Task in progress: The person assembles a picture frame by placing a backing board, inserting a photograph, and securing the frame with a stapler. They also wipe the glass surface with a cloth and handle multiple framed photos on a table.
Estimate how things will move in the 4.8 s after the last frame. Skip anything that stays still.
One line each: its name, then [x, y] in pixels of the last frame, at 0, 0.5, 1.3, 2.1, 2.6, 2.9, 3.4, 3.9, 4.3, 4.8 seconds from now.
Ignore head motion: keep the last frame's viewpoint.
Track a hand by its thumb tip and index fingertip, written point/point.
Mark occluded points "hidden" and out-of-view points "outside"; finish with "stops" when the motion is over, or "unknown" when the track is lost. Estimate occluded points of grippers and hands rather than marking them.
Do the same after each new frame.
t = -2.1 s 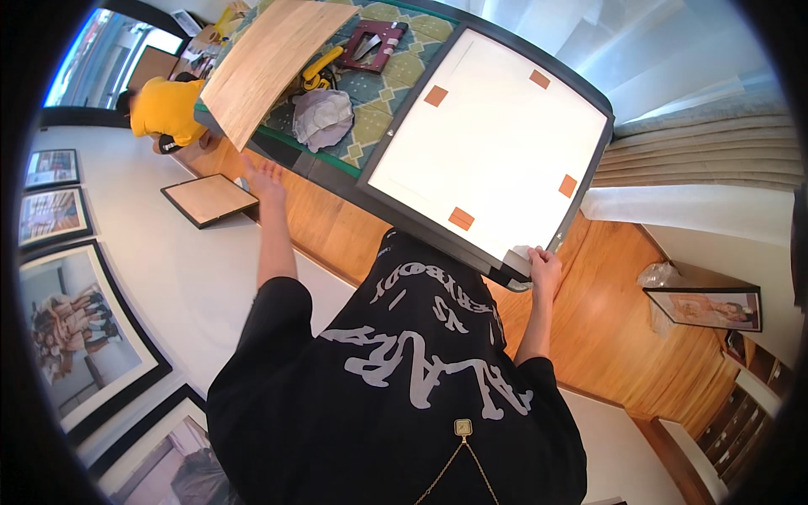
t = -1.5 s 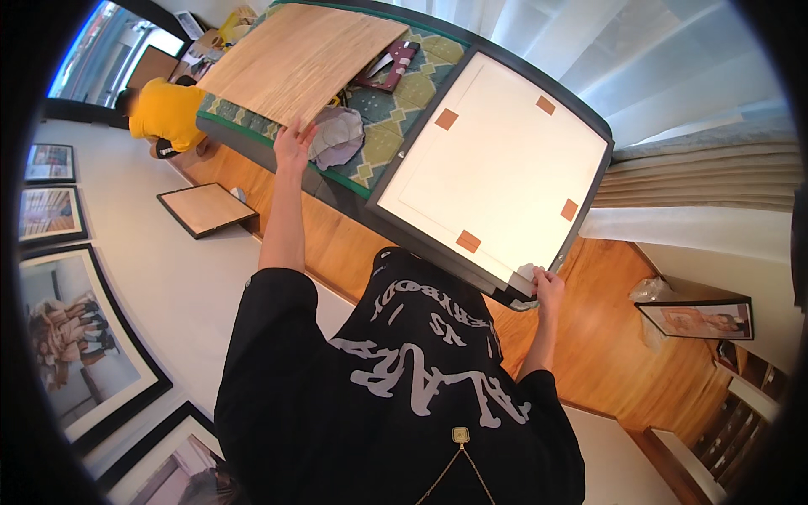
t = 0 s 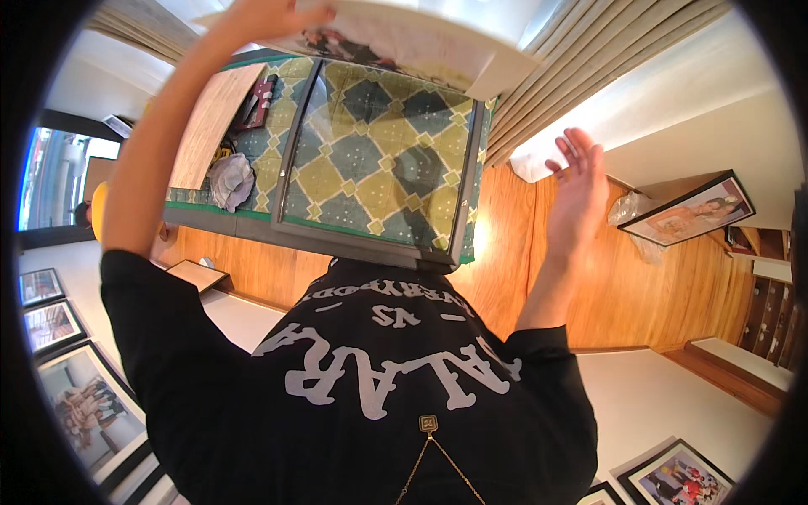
white-matted photograph of a couple: [385, 44] [216, 79] [212, 151] stops
blue and gray wiping cloth: [231, 181] [231, 181] hidden hidden [261, 225] [314, 131] [351, 76] [392, 80] [427, 88] [472, 101]
right hand: [597, 149]/[574, 131] [385, 97]/[351, 100] [267, 114]/[261, 130] [258, 200]/[261, 180] [261, 257]/[264, 241] [328, 171]/[321, 155] [338, 88]/[341, 73] [389, 87]/[388, 70] [424, 91]/[427, 75] [470, 96]/[479, 84]

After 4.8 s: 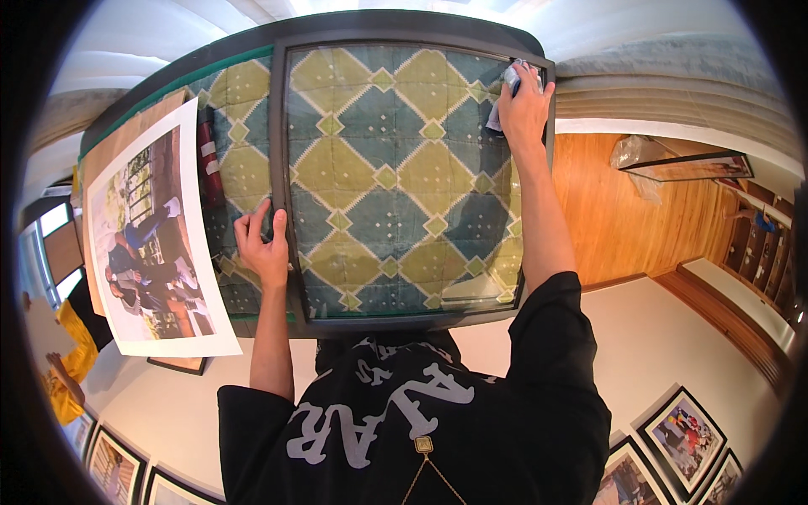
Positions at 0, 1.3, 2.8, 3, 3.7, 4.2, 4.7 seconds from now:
blue and gray wiping cloth: [509, 96] [486, 236] [448, 273] [441, 275] [349, 202] [451, 78] [340, 68]
left hand: [281, 212]/[265, 204] [286, 200]/[273, 193] [290, 199]/[278, 193] [290, 200]/[280, 194] [293, 208]/[279, 202] [293, 209]/[281, 202] [279, 208]/[269, 202]
right hand: [504, 84]/[516, 66] [489, 227]/[522, 225] [427, 283]/[473, 249] [437, 303]/[430, 272] [332, 220]/[349, 187] [441, 73]/[460, 60] [316, 88]/[326, 69]

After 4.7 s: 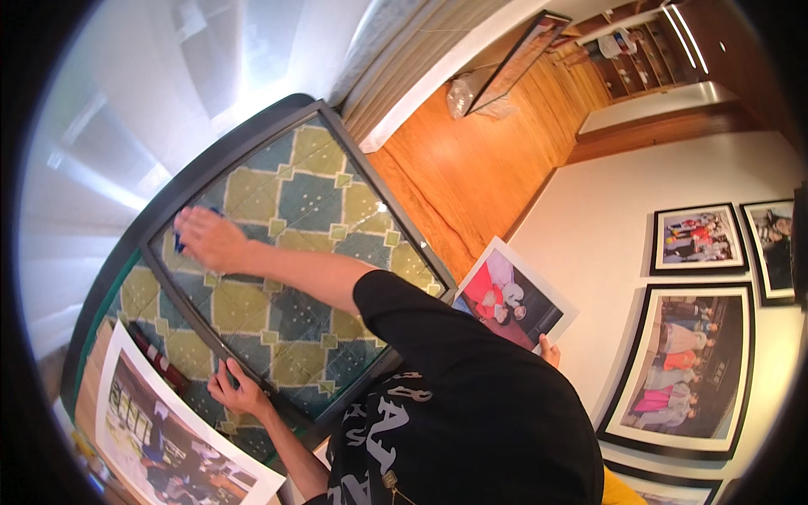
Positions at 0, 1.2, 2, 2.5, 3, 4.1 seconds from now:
blue and gray wiping cloth: [192, 230] [305, 375] [374, 365] [396, 344] [478, 306] [471, 304]
left hand: [229, 361]/[219, 362] [234, 352]/[224, 355] [228, 350]/[220, 354] [227, 348]/[218, 350] [226, 346]/[209, 348] [413, 373]/[404, 374]
right hand: [187, 256]/[184, 237] [309, 396]/[298, 389] [366, 384]/[362, 376] [377, 354]/[386, 344] [458, 310]/[469, 295] [504, 295]/[485, 283]

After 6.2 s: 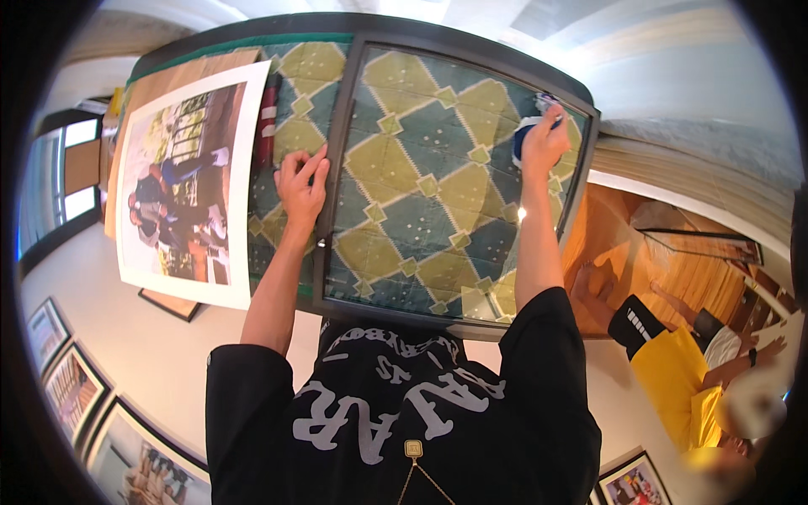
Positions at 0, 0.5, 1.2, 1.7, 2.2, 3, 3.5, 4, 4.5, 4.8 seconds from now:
white-matted photograph of a couple: [187, 187] [187, 187] [187, 187] [198, 183] [211, 166] [219, 133] [169, 136] [326, 191] [366, 154] [369, 150]
blue and gray wiping cloth: [533, 133] [383, 141] [351, 272] [185, 279] stops
left hand: [325, 164]/[322, 150] [330, 156]/[327, 142] [333, 181]/[328, 164] [127, 256]/[121, 254] [107, 227]/[122, 224] [87, 182]/[103, 166] unknown
right hand: [555, 103]/[546, 104] [361, 139]/[363, 131] [343, 244]/[331, 251] [297, 209]/[302, 193] [287, 165]/[279, 150] [296, 181]/[300, 157] [279, 170]/[267, 147] [420, 317]/[397, 283] [430, 326]/[424, 309] [405, 318]/[421, 307]

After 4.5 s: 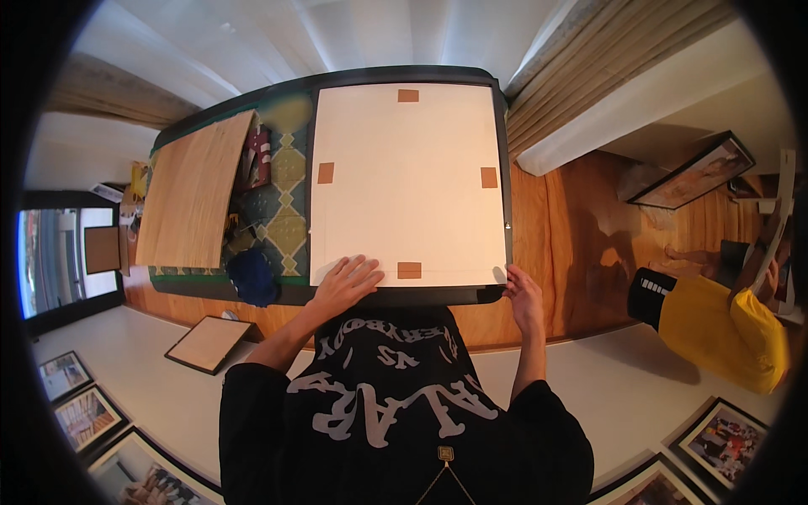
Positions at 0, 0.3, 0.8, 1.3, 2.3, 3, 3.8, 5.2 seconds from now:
plywood backing board: [193, 192] [193, 192] [193, 192] [193, 192] [166, 218] [84, 286] [379, 114] [495, 164]
white-matted photograph of a couple: [408, 181] [409, 178] [417, 177] [420, 179] [484, 171] [484, 171] [484, 171] hidden
left hand: [371, 291]/[378, 273] [341, 274]/[325, 249] [330, 276]/[323, 255] [332, 192]/[323, 164] [180, 265]/[177, 264] [138, 376]/[137, 378] [181, 164]/[176, 154] [411, 171]/[391, 163]
right hand: [521, 274]/[508, 268] [493, 284]/[504, 268] [499, 275]/[508, 263] [504, 197]/[516, 182] [242, 201]/[248, 187] [99, 220]/[106, 229] [439, 195]/[436, 162] [488, 252]/[485, 274]

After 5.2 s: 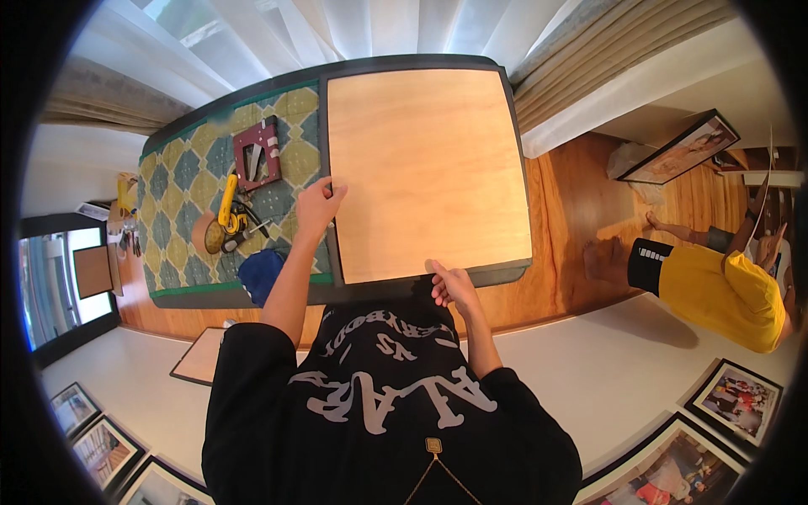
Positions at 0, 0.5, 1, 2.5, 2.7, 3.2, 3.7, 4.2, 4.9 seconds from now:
left hand: [344, 190]/[327, 183] [344, 217]/[327, 196] [337, 227]/[323, 211] [341, 196]/[328, 182] [341, 197]/[335, 185] [345, 197]/[339, 185] [375, 212]/[369, 197] [436, 276]/[433, 271] [420, 265]/[420, 258]
right hand: [434, 261]/[435, 282] [442, 264]/[446, 284] [513, 234]/[520, 227] [513, 171]/[517, 164] [512, 166]/[515, 157] [426, 83]/[418, 69] [422, 88]/[424, 72] [522, 238]/[539, 230] [507, 194]/[512, 197]

